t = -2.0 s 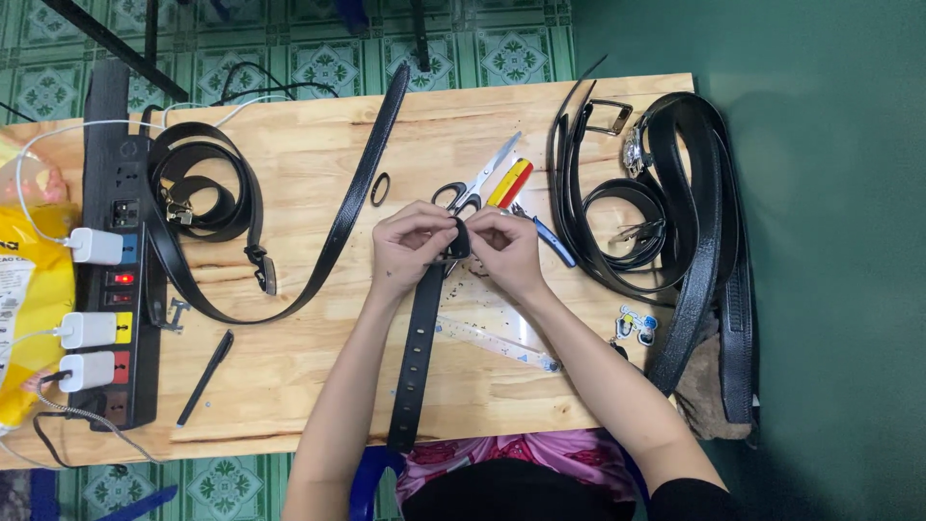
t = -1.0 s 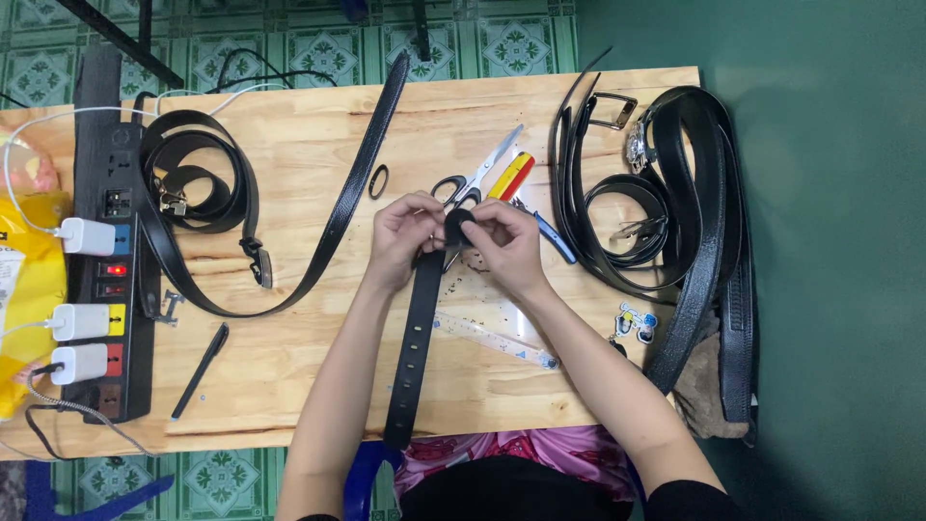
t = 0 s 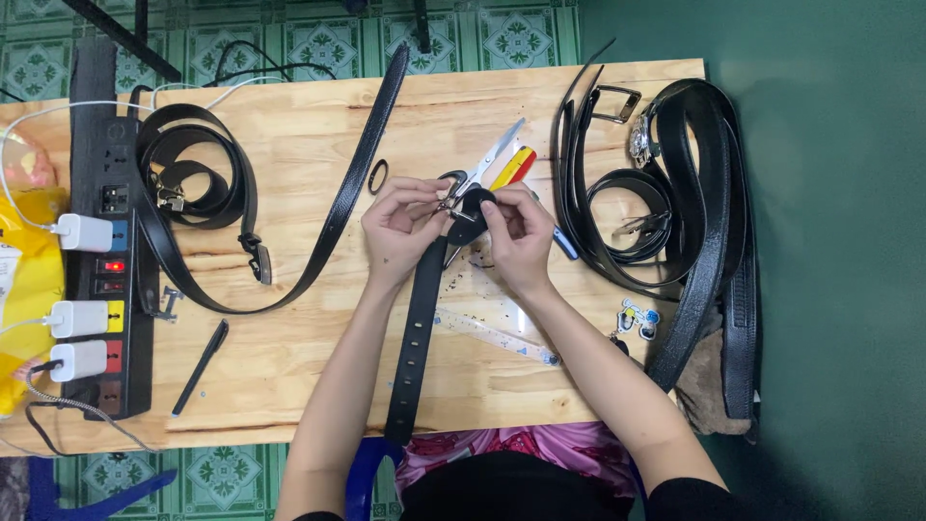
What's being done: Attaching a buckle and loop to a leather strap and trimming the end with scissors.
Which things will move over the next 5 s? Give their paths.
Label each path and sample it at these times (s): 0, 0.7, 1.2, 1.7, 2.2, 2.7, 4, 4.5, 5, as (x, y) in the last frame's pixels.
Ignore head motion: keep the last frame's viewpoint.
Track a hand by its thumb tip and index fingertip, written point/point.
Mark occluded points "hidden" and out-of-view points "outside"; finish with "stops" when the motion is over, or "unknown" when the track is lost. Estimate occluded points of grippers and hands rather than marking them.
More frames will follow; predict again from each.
metal buckle with black leather tab: (464, 213) (479, 210) (482, 211) (482, 209) (488, 204) (484, 206) (458, 215) (475, 209) (466, 209)
left hand: (455, 210)/(442, 196) (460, 216)/(467, 221) (470, 228)/(477, 231) (486, 232)/(483, 228) (486, 234)/(474, 220) (487, 235)/(468, 201) (481, 228)/(448, 215) (476, 223)/(469, 214) (462, 209)/(460, 202)
right hand: (488, 200)/(483, 200) (494, 193)/(494, 190) (499, 189)/(499, 185) (494, 192)/(496, 187) (509, 189)/(506, 185) (507, 189)/(507, 187) (486, 204)/(484, 208) (491, 203)/(489, 205) (479, 207)/(478, 197)

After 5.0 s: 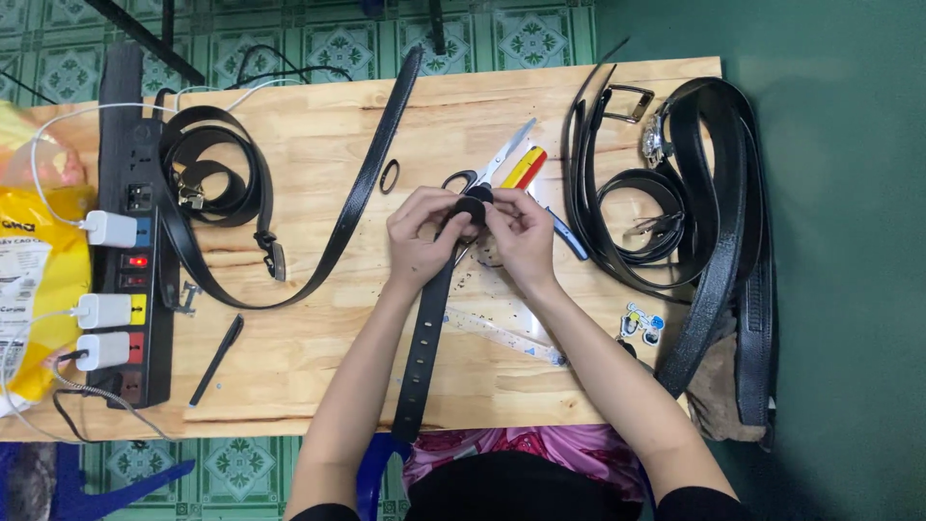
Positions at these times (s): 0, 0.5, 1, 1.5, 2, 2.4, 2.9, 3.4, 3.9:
black leather strap with punched holes: (425, 337) (425, 337) (425, 337) (414, 333) (409, 325) (418, 328) (430, 310) stops
metal buckle with black leather tab: (472, 207) (482, 206) (492, 211) (518, 234) (514, 260) (521, 259) (516, 254) (513, 249) (514, 247)
left hand: (467, 207)/(465, 200) (457, 206)/(453, 184) (464, 296)/(424, 272) (425, 283)/(433, 270) (473, 227)/(483, 205) (499, 251)/(509, 218) (469, 228)/(470, 193) (467, 227)/(468, 200) (477, 241)/(467, 206)
right hand: (485, 205)/(484, 195) (501, 192)/(494, 189) (512, 191)/(509, 188) (510, 206)/(508, 210) (495, 241)/(493, 242) (498, 239)/(492, 236) (499, 231)/(496, 229) (490, 230)/(496, 234) (490, 225)/(499, 231)

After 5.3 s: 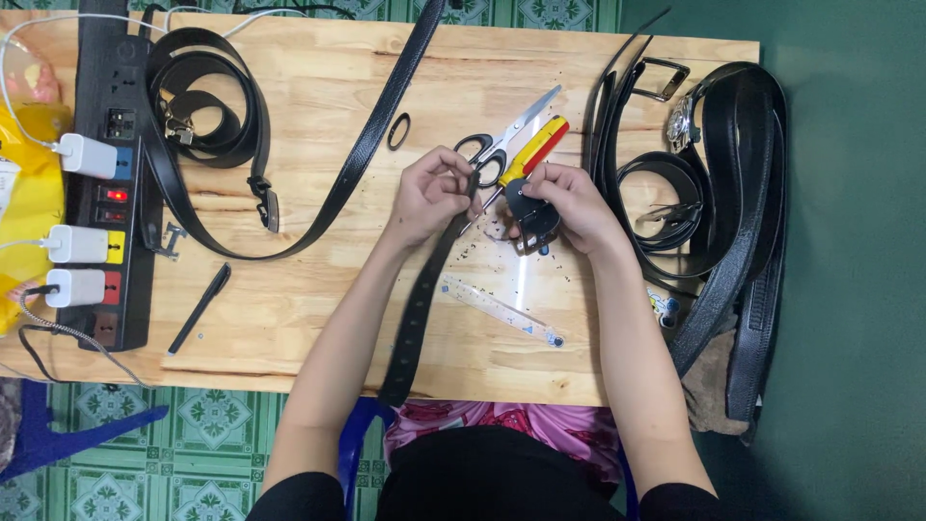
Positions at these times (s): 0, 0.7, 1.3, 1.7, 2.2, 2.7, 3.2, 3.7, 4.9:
black leather strap with punched holes: (424, 285) (440, 295) (438, 293) (438, 292) (436, 292) (437, 292) (437, 291) (440, 290) (452, 302)
metal buckle with black leather tab: (531, 219) (532, 229) (543, 237) (542, 242) (539, 243) (545, 242) (545, 243) (545, 232) (523, 192)
left hand: (482, 202)/(471, 173) (486, 207)/(497, 198) (495, 222)/(499, 208) (502, 225)/(505, 207) (506, 235)/(508, 208) (509, 237)/(511, 210) (510, 240)/(512, 210) (507, 245)/(519, 211) (497, 230)/(507, 195)
right hand: (515, 190)/(525, 198) (512, 206)/(518, 212) (514, 219)/(517, 225) (517, 215)/(515, 223) (515, 209)/(514, 222) (518, 218)/(506, 218) (522, 219)/(504, 214) (518, 195)/(514, 212) (531, 194)/(533, 142)

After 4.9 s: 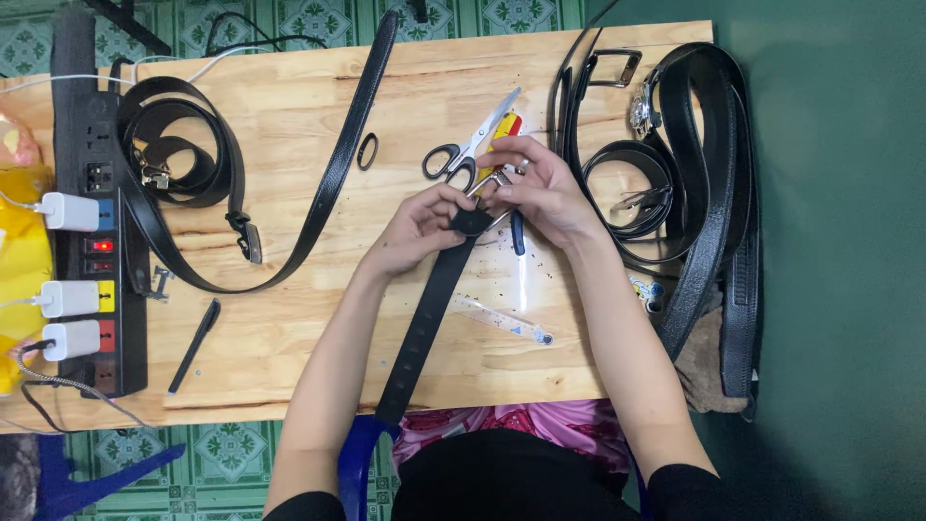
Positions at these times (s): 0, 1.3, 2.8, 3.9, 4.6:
black leather strap with punched holes: (431, 311) (435, 307) (437, 309) (433, 310) (414, 298)
metal buckle with black leather tab: (488, 197) (471, 199) (472, 206) (468, 207) (438, 175)
left hand: (468, 237)/(474, 201) (470, 229)/(458, 185) (459, 237)/(467, 169) (462, 238)/(466, 178) (429, 210)/(425, 175)
right hand: (495, 197)/(492, 147) (470, 223)/(464, 205) (468, 238)/(464, 222) (464, 242)/(465, 224) (505, 174)/(505, 185)

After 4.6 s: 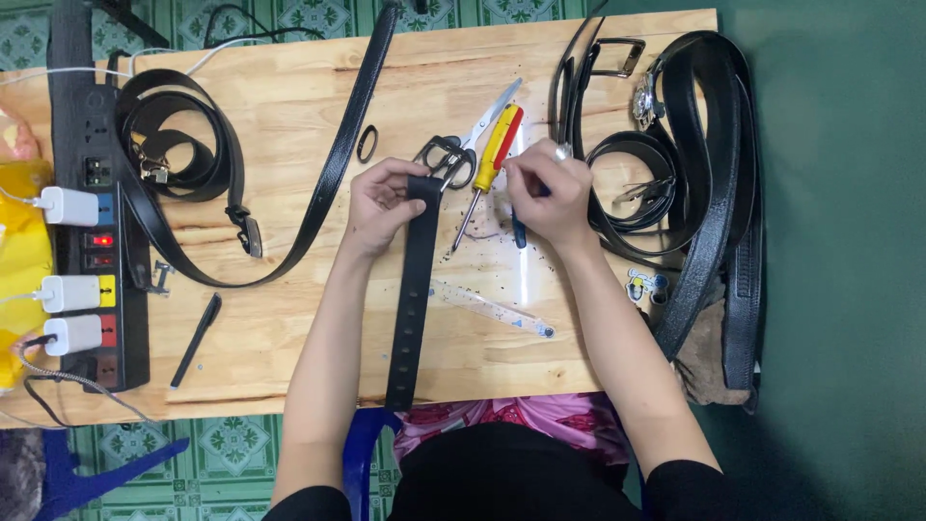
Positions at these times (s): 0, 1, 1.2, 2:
black leather strap with punched holes: (414, 289) (393, 282) stops
metal buckle with black leather tab: (437, 165) (399, 139) stops
yellow and red screwdriver: (491, 164) (461, 145) (464, 144) (470, 163)
left hand: (428, 201)/(424, 166) (398, 173)/(408, 161) stops
right hand: (505, 163)/(505, 175) (454, 183)/(449, 181) (447, 190)/(450, 189) (479, 175)/(474, 153)

